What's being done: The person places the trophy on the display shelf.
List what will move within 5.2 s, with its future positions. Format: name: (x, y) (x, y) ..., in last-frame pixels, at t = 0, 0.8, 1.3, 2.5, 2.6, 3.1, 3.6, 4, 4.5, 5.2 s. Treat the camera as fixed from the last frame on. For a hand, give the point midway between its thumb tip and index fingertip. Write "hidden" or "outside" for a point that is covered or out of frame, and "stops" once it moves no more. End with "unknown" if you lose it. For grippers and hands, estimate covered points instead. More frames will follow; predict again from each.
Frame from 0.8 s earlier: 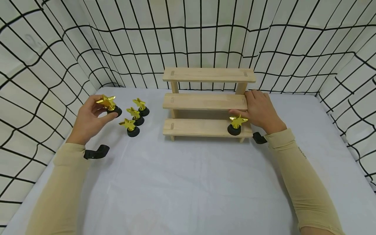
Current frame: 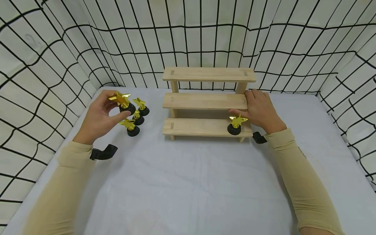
gold star trophy with black base: (124, 104) (146, 110) (157, 112) (175, 120) (176, 120) (178, 122) stops
left hand: (120, 107) (141, 112) (151, 114) (171, 121) stops

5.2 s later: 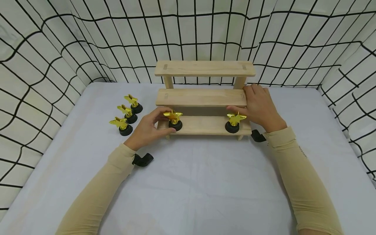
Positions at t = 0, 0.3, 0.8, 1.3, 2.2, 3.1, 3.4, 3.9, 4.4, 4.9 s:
left hand: (166, 122) (162, 121) (151, 116) (132, 114) (118, 116) (116, 120) (116, 122) (118, 127) stops

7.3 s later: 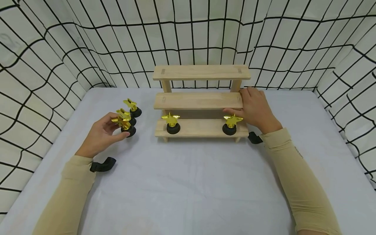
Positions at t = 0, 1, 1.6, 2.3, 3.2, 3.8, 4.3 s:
gold star trophy with black base: (125, 126) (136, 123) (141, 118) (152, 113) (167, 106) (179, 101) (187, 97)
left hand: (121, 128) (130, 127) (135, 123) (146, 117) (162, 109) (173, 104) (182, 99)

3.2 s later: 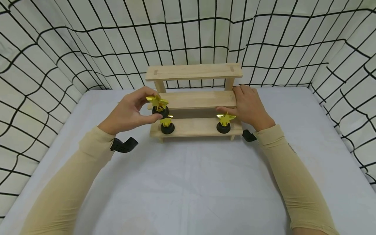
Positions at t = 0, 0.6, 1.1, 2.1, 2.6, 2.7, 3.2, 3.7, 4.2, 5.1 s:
gold star trophy with black base: (159, 106) (170, 101) (178, 97) (197, 86) (207, 79) (210, 78) (221, 81) (226, 85) (226, 88) (225, 90)
left hand: (154, 110) (164, 104) (173, 99) (192, 87) (203, 81) (206, 79) (217, 83) (220, 86) (221, 89) (219, 91)

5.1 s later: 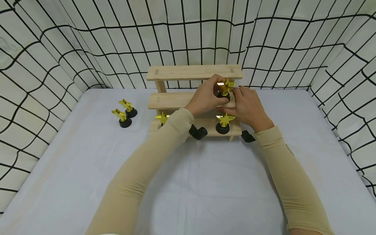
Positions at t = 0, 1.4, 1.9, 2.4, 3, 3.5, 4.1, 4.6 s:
left hand: (220, 92) (176, 79) (154, 83) (133, 91) (107, 93) (102, 97) (110, 105) (113, 110)

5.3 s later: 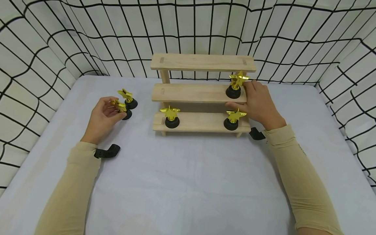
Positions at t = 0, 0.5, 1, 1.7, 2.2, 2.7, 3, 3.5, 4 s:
gold star trophy with black base: (123, 109) (122, 110) (122, 110) (122, 110) (123, 111) (123, 109) (121, 108) (117, 104) (119, 96)
left hand: (116, 107) (116, 108) (118, 111) (118, 111) (120, 111) (119, 108) (118, 107) (115, 103) (116, 94)

